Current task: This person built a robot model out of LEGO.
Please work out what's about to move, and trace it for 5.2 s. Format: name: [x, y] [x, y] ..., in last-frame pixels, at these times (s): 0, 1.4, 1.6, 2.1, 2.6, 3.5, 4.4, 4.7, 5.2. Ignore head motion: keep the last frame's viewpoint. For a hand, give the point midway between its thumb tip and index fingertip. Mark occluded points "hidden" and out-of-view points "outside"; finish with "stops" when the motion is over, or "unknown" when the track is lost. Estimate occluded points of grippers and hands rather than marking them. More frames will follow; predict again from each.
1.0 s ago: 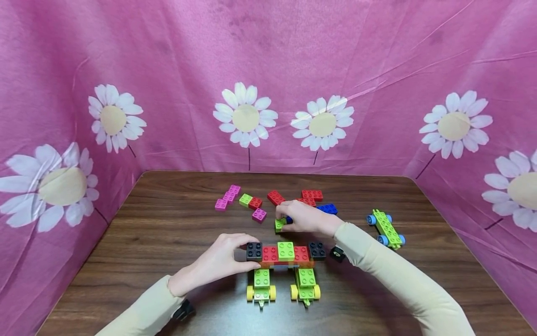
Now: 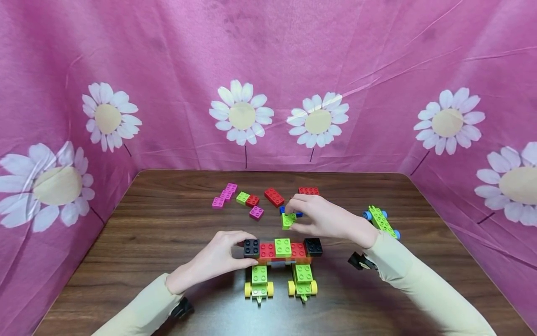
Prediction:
lime green 2x2 brick: [289, 221] [269, 245] [268, 245] [268, 247] [268, 248] [267, 247] [268, 248] [268, 249] [272, 246]
left hand: [262, 255] [273, 251] [272, 252] [271, 253] [272, 254] [272, 254] [273, 255] [273, 256] [278, 254]
right hand: [294, 226] [275, 252] [279, 254] [284, 255] [284, 253] [283, 254] [283, 254] [284, 252] [291, 253]

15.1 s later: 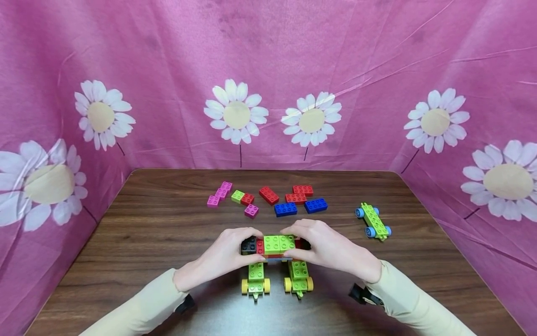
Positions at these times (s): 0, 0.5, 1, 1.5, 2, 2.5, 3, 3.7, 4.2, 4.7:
blue 2x4 brick: [315, 204] [315, 204] [315, 204] [315, 206] [315, 207] [297, 210] [281, 237] stops
right hand: [288, 247] [311, 209] [323, 199] [323, 208] [324, 209] [305, 214] [289, 243] stops

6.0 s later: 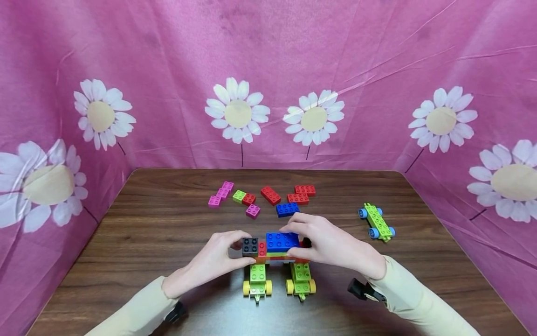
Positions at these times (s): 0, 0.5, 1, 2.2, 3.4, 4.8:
blue 2x4 brick: [288, 210] [288, 210] [288, 210] [294, 219] [285, 234] [285, 238]
right hand: [289, 249] [303, 220] [302, 207] [303, 221] [294, 237] [289, 244]

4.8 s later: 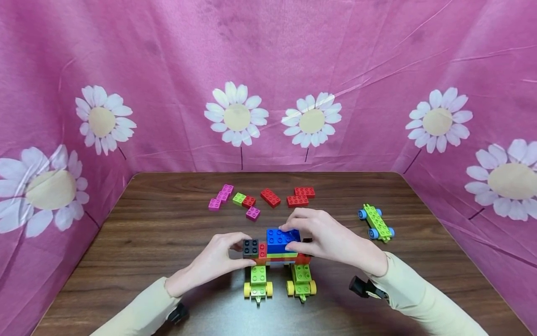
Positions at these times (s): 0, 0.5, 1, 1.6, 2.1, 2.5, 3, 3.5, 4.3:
blue 2x4 brick: [284, 238] [283, 237] [283, 238] [286, 238] [288, 237] [293, 237] stops
multicolored wheeled LEGO robot model: [281, 262] [281, 262] [281, 262] [284, 262] [286, 262] [290, 261] stops
left hand: [260, 256] [260, 256] [260, 256] [262, 256] [265, 255] [264, 250] [273, 198] [275, 200] [265, 207]
right hand: [288, 245] [287, 244] [288, 245] [294, 243] [301, 242] [306, 242] stops

